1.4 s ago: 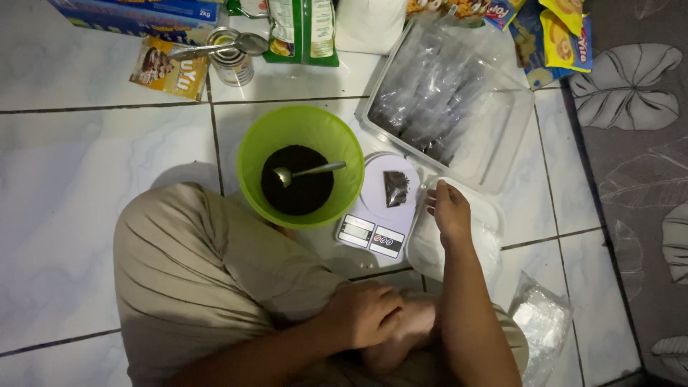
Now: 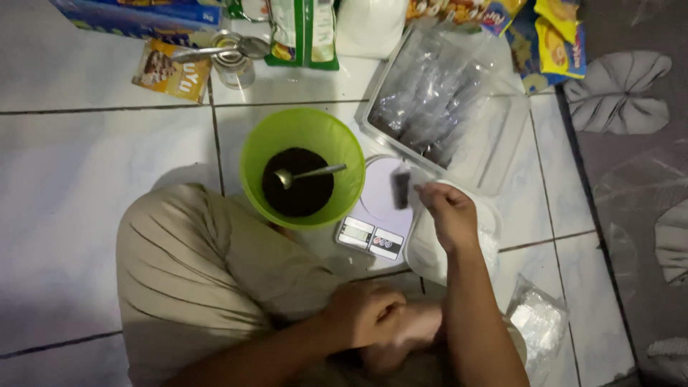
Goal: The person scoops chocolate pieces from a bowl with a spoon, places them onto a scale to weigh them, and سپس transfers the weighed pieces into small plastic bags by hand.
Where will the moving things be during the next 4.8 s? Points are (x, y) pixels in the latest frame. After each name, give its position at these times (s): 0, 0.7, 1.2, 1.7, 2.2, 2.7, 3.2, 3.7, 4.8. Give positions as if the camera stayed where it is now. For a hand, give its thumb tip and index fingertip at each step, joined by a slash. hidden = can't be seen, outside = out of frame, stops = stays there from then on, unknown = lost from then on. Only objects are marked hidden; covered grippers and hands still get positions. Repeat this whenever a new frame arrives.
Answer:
small clear plastic bag of chocolate pieces: (402, 189) (354, 208) (342, 199) (341, 199) (340, 201) (341, 200) (344, 202) (400, 230) (393, 194)
left hand: (396, 310)/(400, 304) (346, 231)/(353, 228) (330, 214)/(348, 232) (331, 215)/(348, 233) (331, 216)/(351, 232) (332, 216)/(348, 234) (331, 225)/(340, 212) (332, 235)/(340, 225) (402, 308)/(389, 305)
right hand: (430, 189)/(430, 196) (353, 181)/(339, 173) (342, 163)/(325, 159) (347, 167)/(327, 161) (345, 168)/(328, 160) (351, 170)/(333, 161) (364, 196)/(352, 166) (444, 222)/(437, 219) (439, 199)/(438, 191)

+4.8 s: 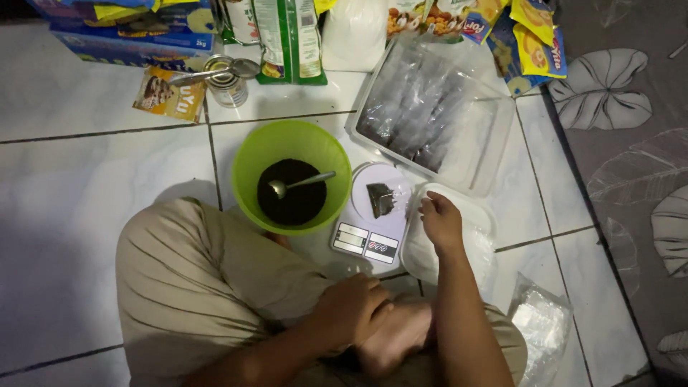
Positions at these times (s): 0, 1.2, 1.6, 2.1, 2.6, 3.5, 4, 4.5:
small clear plastic bag of chocolate pieces: (383, 199) (383, 199) (383, 198) (397, 220) (335, 226) (323, 206) stops
left hand: (392, 308)/(381, 306) (391, 308)/(379, 305) (390, 307)/(378, 305) (361, 266)/(364, 251) (335, 237)/(328, 239) (314, 219)/(334, 230) (317, 219)/(335, 235) (317, 220)/(335, 237)
right hand: (427, 201)/(427, 193) (423, 201)/(423, 194) (415, 200)/(420, 193) (425, 214)/(416, 210) (350, 200)/(343, 181) (323, 173)/(310, 166) stops

